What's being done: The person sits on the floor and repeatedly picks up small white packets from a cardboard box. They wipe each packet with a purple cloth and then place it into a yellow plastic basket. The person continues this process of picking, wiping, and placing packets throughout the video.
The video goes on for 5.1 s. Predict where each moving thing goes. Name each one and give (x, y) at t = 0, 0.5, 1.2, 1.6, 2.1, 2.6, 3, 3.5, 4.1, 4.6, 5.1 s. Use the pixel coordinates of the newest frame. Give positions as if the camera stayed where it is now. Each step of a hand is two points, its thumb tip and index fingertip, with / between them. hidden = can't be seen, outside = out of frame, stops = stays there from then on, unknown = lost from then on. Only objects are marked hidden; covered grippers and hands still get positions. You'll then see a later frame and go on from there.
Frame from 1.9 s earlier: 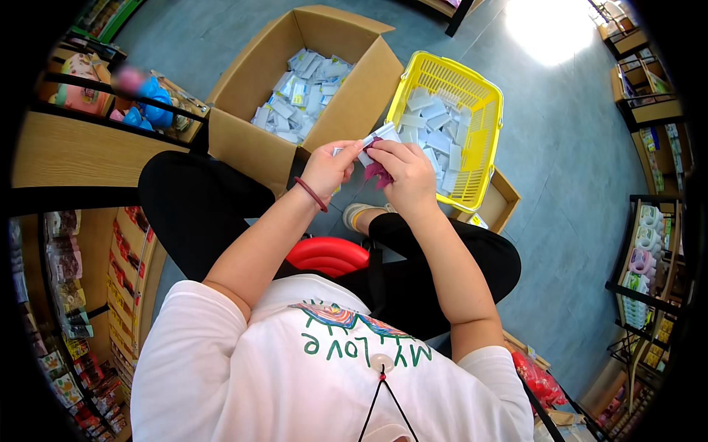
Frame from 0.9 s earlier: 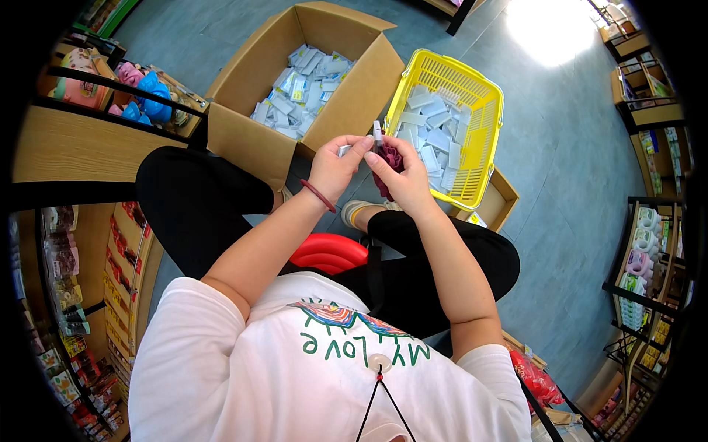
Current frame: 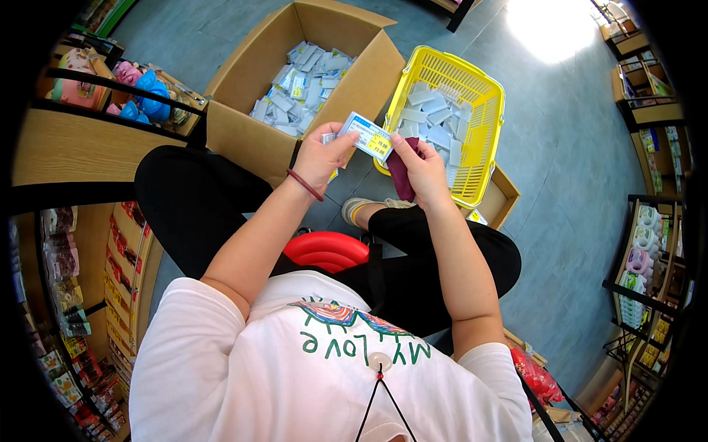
purple cloth: (402, 172) (395, 178) (388, 180) (387, 177) (386, 179) (382, 185) (376, 202) (378, 200) (375, 200) (349, 238) (343, 239)
white plastic price tag holder: (367, 136) (363, 138) (359, 136) (358, 131) (352, 127) (330, 103) (332, 110) (348, 117) (354, 114) (397, 147) (455, 122)
blue and yellow price label: (367, 136) (364, 139) (360, 137) (362, 136) (359, 142) (352, 152) (340, 170) (345, 166) (346, 163) hidden hidden
stack of price labels: (331, 162) (339, 174) (334, 171) (337, 175) (336, 174) (326, 158) (327, 150) (338, 167) (345, 165) (363, 173) (422, 145)
left hand: (356, 134)/(354, 132) (358, 134)/(361, 139) (355, 129)/(357, 138) (358, 134)/(356, 143) (352, 129)/(350, 139) (330, 116)/(335, 115) (324, 121)/(336, 125) (342, 129)/(351, 128) (348, 125)/(358, 127) (390, 154)/(390, 154) (448, 124)/(441, 129)
right hand: (398, 136)/(392, 146) (392, 142)/(384, 149) (384, 145)/(377, 154) (383, 146)/(378, 156) (377, 154)/(375, 161) (371, 163)/(370, 168) (360, 177)/(359, 185) (361, 173)/(361, 183) (358, 175)/(365, 187) (330, 255)/(349, 250) (338, 248)/(350, 240)

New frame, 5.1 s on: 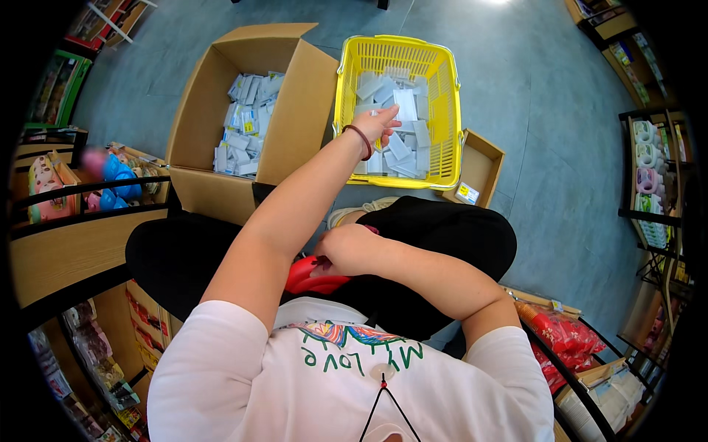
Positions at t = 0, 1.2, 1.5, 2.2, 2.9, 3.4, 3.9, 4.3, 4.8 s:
purple cloth: (322, 263) (316, 226) (317, 228) (316, 234) (341, 158) (349, 164) (346, 173) (358, 142) (316, 173)
stack of price labels: (378, 140) hidden hidden hidden (282, 175) (302, 209) (291, 179) (282, 169) (288, 171)
white plastic price tag holder: hidden hidden hidden hidden (287, 127) (322, 163) (330, 185) (321, 161) (330, 138)
blue and yellow price label: hidden hidden hidden hidden hidden (322, 163) (330, 185) (321, 161) (332, 137)
left hand: (396, 110)/(393, 117) (231, 113)/(232, 115) (263, 120)/(259, 119) (258, 111)/(252, 109) (279, 144)/(281, 138) (318, 177)/(328, 173) (315, 175)/(316, 179) (301, 162)/(302, 159) (306, 158)/(315, 151)
right hand: (319, 274)/(330, 262) (322, 243)/(308, 218) (325, 241)/(311, 220) (325, 235)/(313, 224) (329, 162)/(334, 142) (330, 167)/(331, 158) (340, 187)/(344, 173) (346, 154)/(349, 139) (322, 184)/(310, 156)

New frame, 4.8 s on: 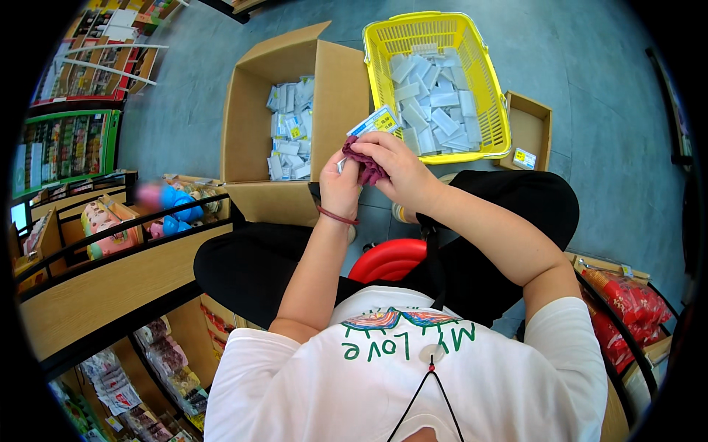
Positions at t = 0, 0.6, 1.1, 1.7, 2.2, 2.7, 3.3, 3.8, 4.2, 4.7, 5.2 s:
purple cloth: (366, 162) (370, 150) (402, 135) (376, 167) (382, 149) (378, 153) (397, 154) (399, 168) (400, 168) (396, 169) (393, 167)
stack of price labels: (341, 166) (339, 167) (340, 185) (356, 193) (346, 195) (344, 197) (357, 176) (346, 192) (342, 194) stops
white plastic price tag holder: (374, 126) (368, 129) (353, 131) (363, 134) (362, 141) (360, 146) (369, 129) (351, 140) (353, 146) (342, 142) (330, 126)
blue and yellow price label: (376, 125) (371, 126) (353, 131) hidden hidden hidden hidden (352, 141) (354, 147) stops
left hand: (355, 150)/(362, 141) (357, 152)/(358, 149) (337, 150)/(340, 146) (351, 147)/(363, 151) (344, 150)/(354, 152) (343, 153)/(353, 153) (378, 163)/(366, 140) (345, 149)/(349, 147) (349, 153)/(351, 153) (335, 151)/(341, 151) (335, 147)/(341, 155)
right hand: (375, 173)/(357, 147) (378, 160)/(368, 136) (391, 120)/(387, 112) (382, 171)/(373, 158) (388, 156)/(376, 141) (392, 157)/(374, 141) (377, 151)/(373, 133) (380, 145)/(373, 146) (382, 142)/(373, 148) (375, 151)/(372, 158) (375, 151)/(378, 162)

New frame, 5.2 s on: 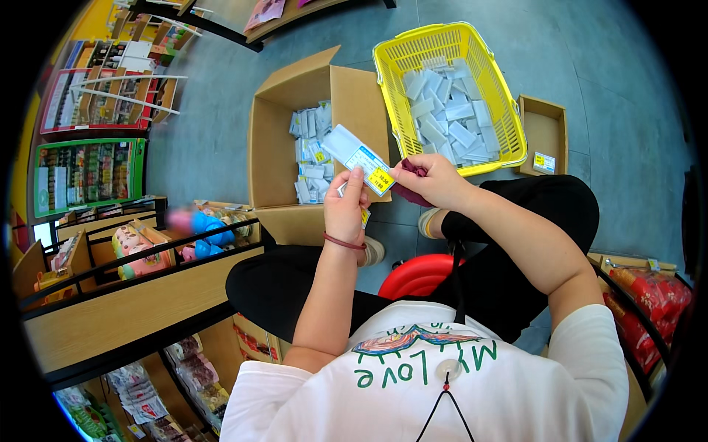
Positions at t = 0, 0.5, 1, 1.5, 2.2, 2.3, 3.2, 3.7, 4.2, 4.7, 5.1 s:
purple cloth: (412, 186) (410, 205) (411, 209) (409, 210) (402, 240) (401, 261) (411, 255) (398, 233) (399, 220) stops
stack of price labels: (361, 212) (345, 200) (368, 202) (368, 196) (392, 213) (402, 218) (420, 170) (290, 175) hidden hidden hidden
white plastic price tag holder: (348, 150) (317, 153) (346, 148) (343, 146) (393, 162) (409, 168) hidden hidden hidden hidden hidden
blue and yellow price label: (371, 170) (369, 196) (373, 194) (370, 194) hidden hidden hidden hidden hidden hidden hidden
left hand: (355, 170)/(362, 177) (320, 166)/(334, 162) (348, 162)/(363, 161) (345, 161)/(359, 159) (395, 176)/(399, 180) (413, 183)/(413, 188) (431, 141)/(437, 140) (281, 149)/(284, 146) (305, 168)/(307, 170) (338, 147)/(333, 149) (350, 151)/(344, 155)
right hand: (393, 171)/(397, 182) (389, 196)/(395, 204) (390, 196)/(399, 204) (388, 208)/(405, 210) (390, 260)/(411, 254) (392, 282)/(411, 270) (408, 272)/(419, 258) (397, 257)/(391, 228) (393, 240)/(393, 210) (397, 232)/(399, 208) (395, 234)/(395, 210)

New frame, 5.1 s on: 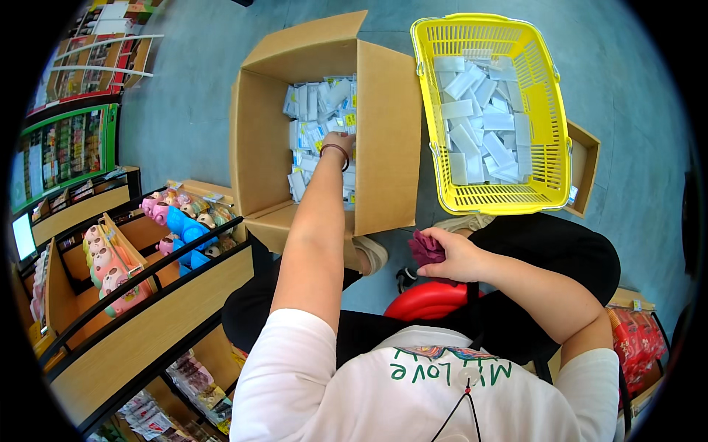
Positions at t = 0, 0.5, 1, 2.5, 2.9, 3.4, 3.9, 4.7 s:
purple cloth: (426, 249) (425, 253) (427, 237) (457, 209) (435, 243) (477, 205) (445, 238) (453, 226)
stack of price labels: hidden hidden (308, 167) (411, 254) (411, 254) (397, 252) (417, 260) (411, 260)
white plastic price tag holder: hidden hidden (315, 122) (427, 195) (438, 189) (425, 198) (435, 203) (432, 204)
blue and yellow price label: hidden hidden (315, 122) (425, 196) (441, 187) (425, 198) hidden hidden
left hand: (355, 138)/(346, 140) (353, 136)/(344, 141) (304, 134)/(300, 131) (413, 209)/(414, 189) (411, 207)/(415, 190) (397, 210)/(400, 192) (418, 207)/(430, 214) (406, 209)/(417, 209)
right hand: (421, 273)/(420, 239) (421, 277)/(418, 242) (422, 257)/(421, 226) (460, 218)/(462, 196) (443, 244)/(437, 230) (466, 199)/(459, 184) (451, 240)/(448, 230) (460, 229)/(452, 217)

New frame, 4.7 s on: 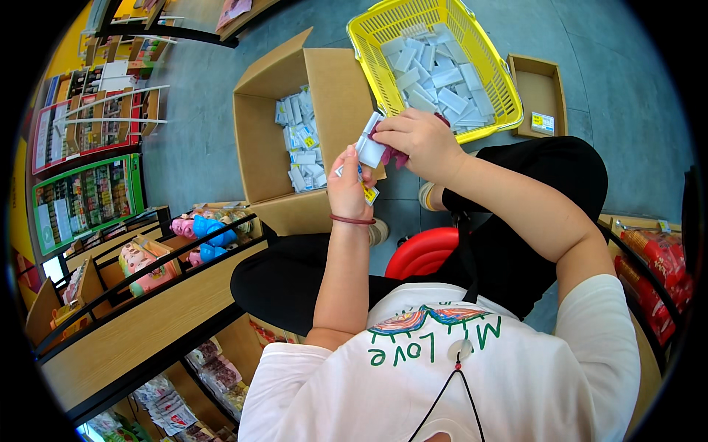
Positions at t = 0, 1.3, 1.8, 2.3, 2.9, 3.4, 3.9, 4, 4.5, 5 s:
purple cloth: (389, 149) (407, 146) (407, 138) (409, 155) (404, 161) (402, 159) (399, 167) (399, 168) (411, 191) (412, 192)
stack of price labels: (368, 192) (372, 191) (355, 190) (369, 192) (359, 194) (371, 194) (354, 190) (349, 188) (350, 190) (358, 191)
white plastic price tag holder: (372, 140) (366, 136) (355, 147) (361, 147) (353, 152) (352, 145) (325, 145) (319, 146) (328, 149) (335, 147)
blue and yellow price label: hidden (366, 136) (355, 147) (362, 147) (354, 153) (359, 148) (359, 155) (359, 158) (365, 183) (366, 183)
left hand: (350, 148)/(362, 148) (357, 147)/(361, 147) (339, 152)/(341, 152) (357, 152)/(360, 150) (344, 155)/(354, 154) (358, 151)/(362, 154) (331, 152)/(340, 154) (323, 151)/(338, 151) (325, 155)/(342, 151) (333, 154)/(348, 149)
right hand: (400, 153)/(381, 139) (382, 131)/(384, 127) (379, 126)/(383, 133) (379, 136)/(383, 142) (375, 144)/(379, 155) (379, 142)/(382, 152) (380, 156)/(382, 165) (379, 159)/(381, 168) (383, 182)/(387, 187) (383, 182)/(392, 187)

